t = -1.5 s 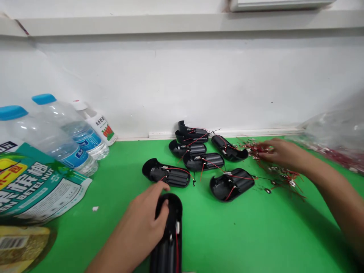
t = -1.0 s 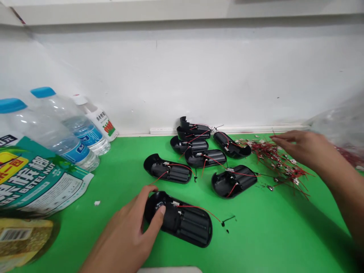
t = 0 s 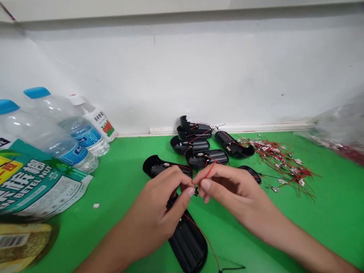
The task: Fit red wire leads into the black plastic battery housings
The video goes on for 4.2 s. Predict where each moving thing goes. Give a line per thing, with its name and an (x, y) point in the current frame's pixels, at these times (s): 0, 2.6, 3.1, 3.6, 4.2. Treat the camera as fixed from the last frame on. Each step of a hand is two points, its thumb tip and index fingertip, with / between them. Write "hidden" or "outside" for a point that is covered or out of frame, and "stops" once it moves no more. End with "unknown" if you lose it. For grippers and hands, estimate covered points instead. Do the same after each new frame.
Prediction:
black plastic battery housing: (185, 239) hidden hidden (167, 243) (170, 241)
red wire lead with metal contact: (204, 179) (200, 231) (205, 247) (196, 224) (193, 224)
right hand: (198, 181)/(200, 195) (200, 230)/(194, 259) (202, 237)/(194, 258) (188, 226)/(188, 236) (187, 225)/(184, 237)

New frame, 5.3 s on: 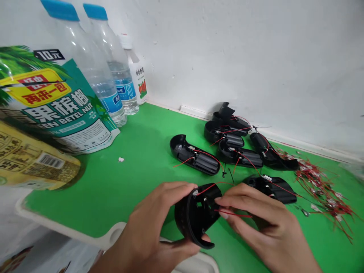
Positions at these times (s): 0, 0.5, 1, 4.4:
black plastic battery housing: (197, 215) (198, 213) (197, 211) (236, 160)
red wire lead with metal contact: (229, 213) (214, 215) (201, 217) hidden
left hand: (195, 231)/(192, 190) (198, 232)/(192, 194) (189, 223)/(187, 187) (272, 232)/(262, 194)

